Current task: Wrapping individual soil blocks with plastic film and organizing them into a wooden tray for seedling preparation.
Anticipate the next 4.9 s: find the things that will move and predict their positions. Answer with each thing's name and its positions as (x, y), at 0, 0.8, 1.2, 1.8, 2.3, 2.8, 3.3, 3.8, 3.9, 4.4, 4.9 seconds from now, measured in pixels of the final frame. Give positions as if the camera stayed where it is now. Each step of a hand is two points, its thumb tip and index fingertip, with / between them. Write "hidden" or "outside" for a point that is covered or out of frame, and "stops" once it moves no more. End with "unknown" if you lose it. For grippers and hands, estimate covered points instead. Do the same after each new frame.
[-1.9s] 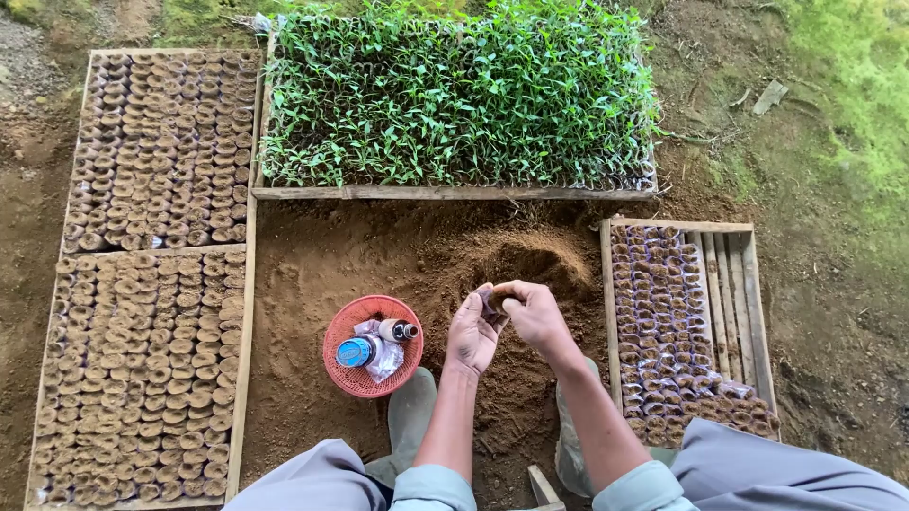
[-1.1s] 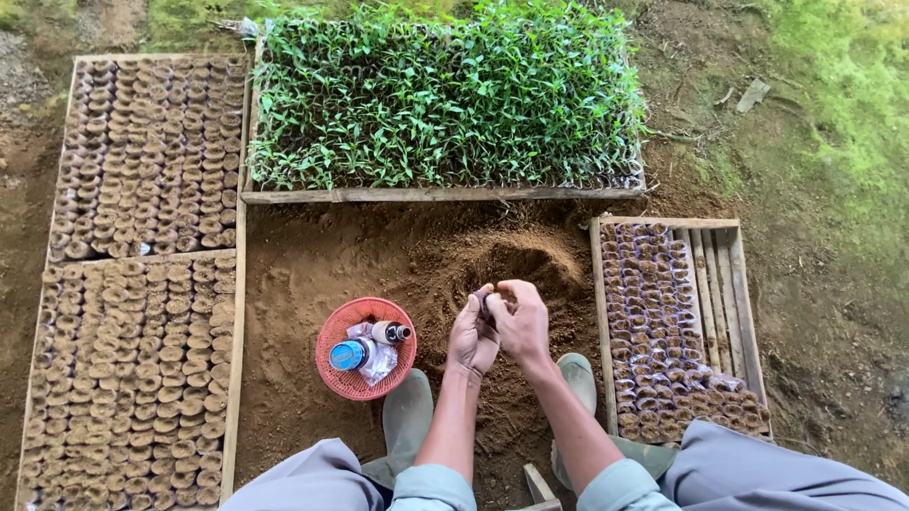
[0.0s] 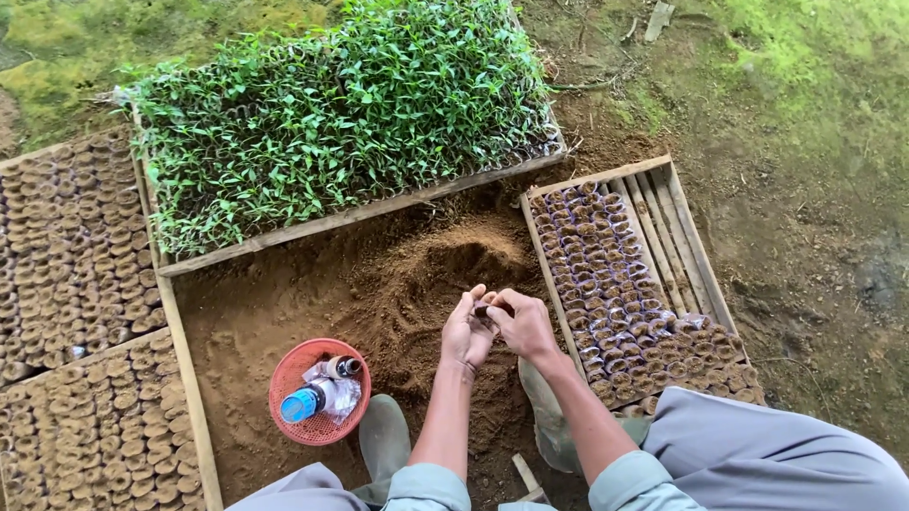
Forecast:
small soil-filled plastic sleeve: (483, 308) (488, 317) (490, 314) (495, 321) (512, 317) (586, 252) (598, 192) (595, 191) stops
left hand: (465, 292)/(479, 287) (485, 309)/(483, 295) (482, 310)/(481, 294) (489, 307)/(491, 297) (503, 305)/(504, 292) (563, 247)/(560, 256) (578, 233)/(563, 230) (583, 233)/(575, 232) (581, 235)/(575, 234) (568, 252)/(564, 250) (448, 337)/(444, 332)
right hand: (487, 311)/(487, 311) (490, 320)/(486, 311) (489, 322)/(489, 307) (504, 313)/(496, 316) (520, 309)/(511, 309) (592, 248)/(586, 242) (608, 189)/(603, 186) (600, 187)/(594, 182) (604, 186)/(594, 180) (599, 189)/(587, 186) (498, 283)/(494, 279)

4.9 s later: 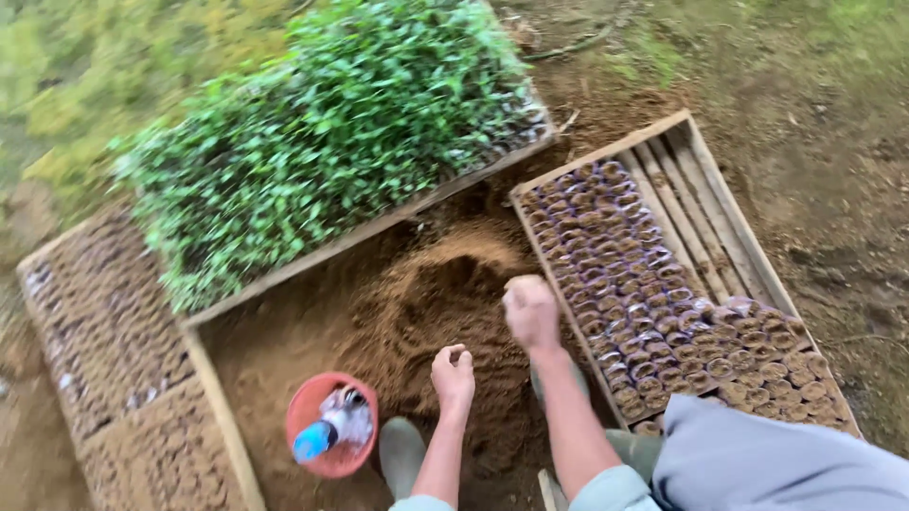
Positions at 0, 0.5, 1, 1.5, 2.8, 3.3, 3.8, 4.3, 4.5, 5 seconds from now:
small clear plastic sleeve: hidden hidden hidden (356, 419) (408, 402) (422, 403) (418, 402) (421, 394) (421, 392) (407, 392)
left hand: (469, 355)/(466, 349) (415, 404)/(428, 411) (396, 436)/(405, 441) (384, 434)/(392, 434) (411, 399)/(415, 402) (418, 402)/(422, 404) (416, 418)/(418, 402) (419, 404)/(421, 401) (412, 402)/(417, 402) (404, 409)/(406, 397)
right hand: (510, 294)/(505, 291) (439, 376)/(462, 380) (367, 437)/(367, 435) (369, 423)/(372, 423) (418, 421)/(415, 387) (430, 406)/(428, 406) (418, 409)/(424, 406) (428, 401)/(427, 397) (431, 394)/(431, 391) (422, 396)/(422, 392)

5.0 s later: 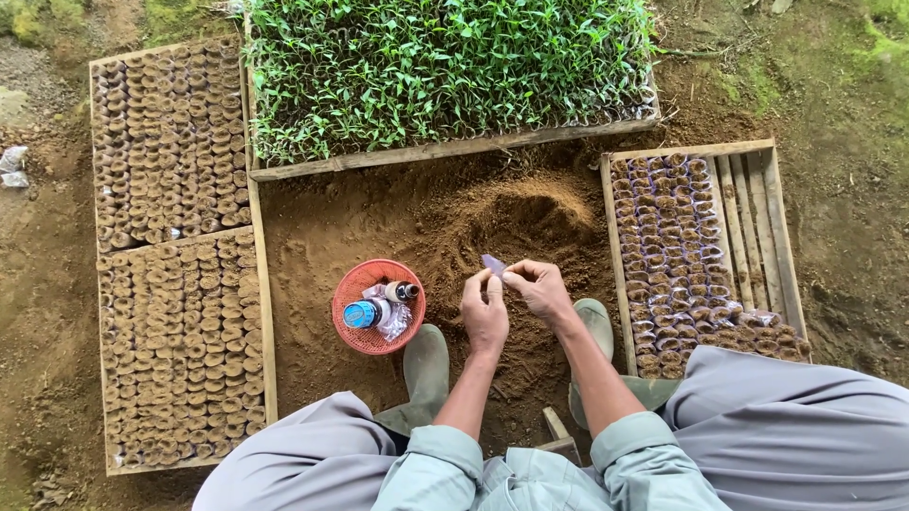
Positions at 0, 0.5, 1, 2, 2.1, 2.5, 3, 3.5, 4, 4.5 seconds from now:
small clear plastic sleeve: (494, 267) (498, 267) (490, 272) (440, 256) (443, 254) (455, 260) (465, 265) (469, 268) (473, 268) (476, 272)
left hand: (493, 277)/(492, 271) (497, 275)/(503, 278) (487, 281)/(488, 282) (437, 265)/(438, 263) (440, 264)/(440, 262) (450, 268)/(450, 267) (461, 272)/(460, 274) (468, 273)/(469, 275) (475, 275)/(477, 278) (473, 276)/(477, 276)
right hand: (504, 276)/(503, 274) (502, 278)/(501, 278) (501, 280)/(501, 281) (444, 320)/(426, 308) (447, 319)/(430, 309) (485, 255)/(481, 240) (492, 265)/(505, 243) (494, 263)/(487, 261) (488, 272)/(482, 264) (492, 276)/(491, 268)

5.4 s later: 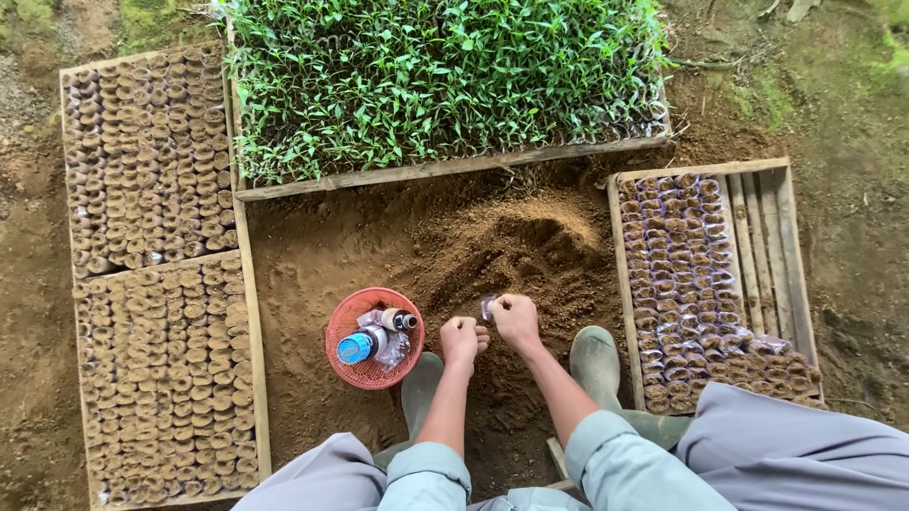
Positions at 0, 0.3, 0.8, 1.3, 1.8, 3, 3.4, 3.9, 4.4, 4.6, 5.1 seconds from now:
small clear plastic sleeve: (489, 307) (493, 315) (490, 298) (491, 297) (494, 298) (488, 290) (492, 286) (495, 287) (496, 293) (496, 288) (500, 284)
left hand: (470, 323)/(474, 322) (486, 304)/(492, 300) (480, 286)/(489, 276) (480, 283)/(487, 273) (479, 282)/(489, 274) (470, 280)/(477, 270) (478, 275)/(483, 266) (482, 273)/(487, 264) (482, 276)/(488, 269) (485, 277)/(491, 269) (489, 279)/(501, 274)
right hand: (490, 308)/(491, 313) (496, 318)/(491, 323) (498, 305)/(504, 301) (508, 305)/(507, 297) (503, 302)/(505, 293) (524, 295)/(522, 293) (509, 285)/(504, 278) (510, 292)/(504, 279) (513, 293)/(504, 282) (498, 305)/(492, 292) (506, 298)/(499, 297)

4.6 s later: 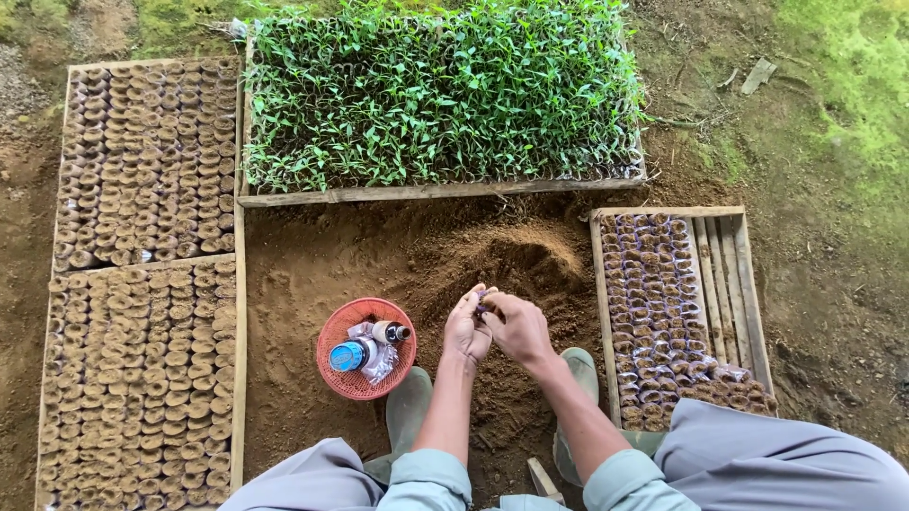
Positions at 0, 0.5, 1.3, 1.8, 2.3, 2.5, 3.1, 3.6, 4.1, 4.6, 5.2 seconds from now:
right hand: (486, 317)/(481, 304) (493, 311)/(487, 310) (485, 318)/(492, 315) (501, 299)/(497, 297) (497, 295)/(488, 289) (498, 295)/(489, 287) (497, 297)/(488, 288) (489, 312)/(482, 308) (486, 306)/(485, 299) (487, 307)/(484, 302) (498, 299)/(497, 305)

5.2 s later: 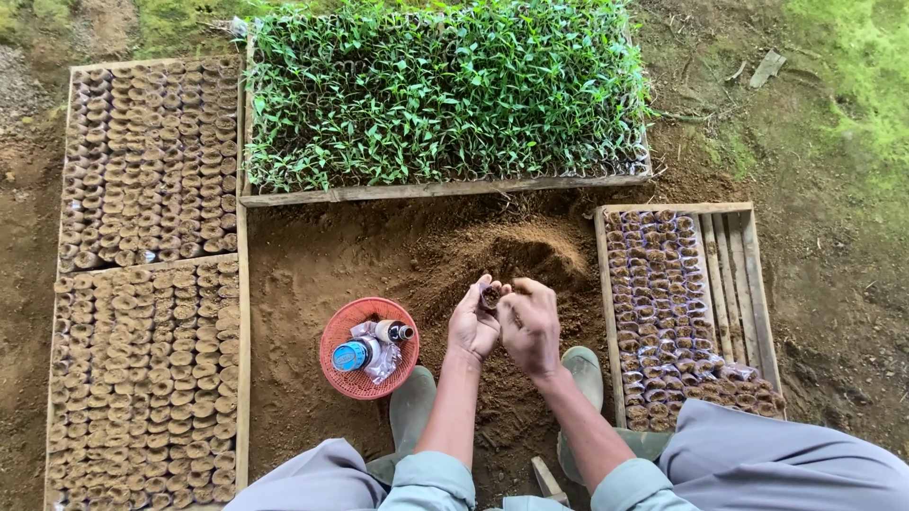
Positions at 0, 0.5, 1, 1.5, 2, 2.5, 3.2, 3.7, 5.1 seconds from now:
right hand: (502, 300)/(501, 305) (500, 293)/(500, 294) (498, 320)/(514, 312) (506, 318)/(510, 314) (499, 295)/(489, 285) (493, 288)/(500, 282) (493, 284)/(499, 281) (519, 292)/(525, 290) (507, 305)/(516, 302)

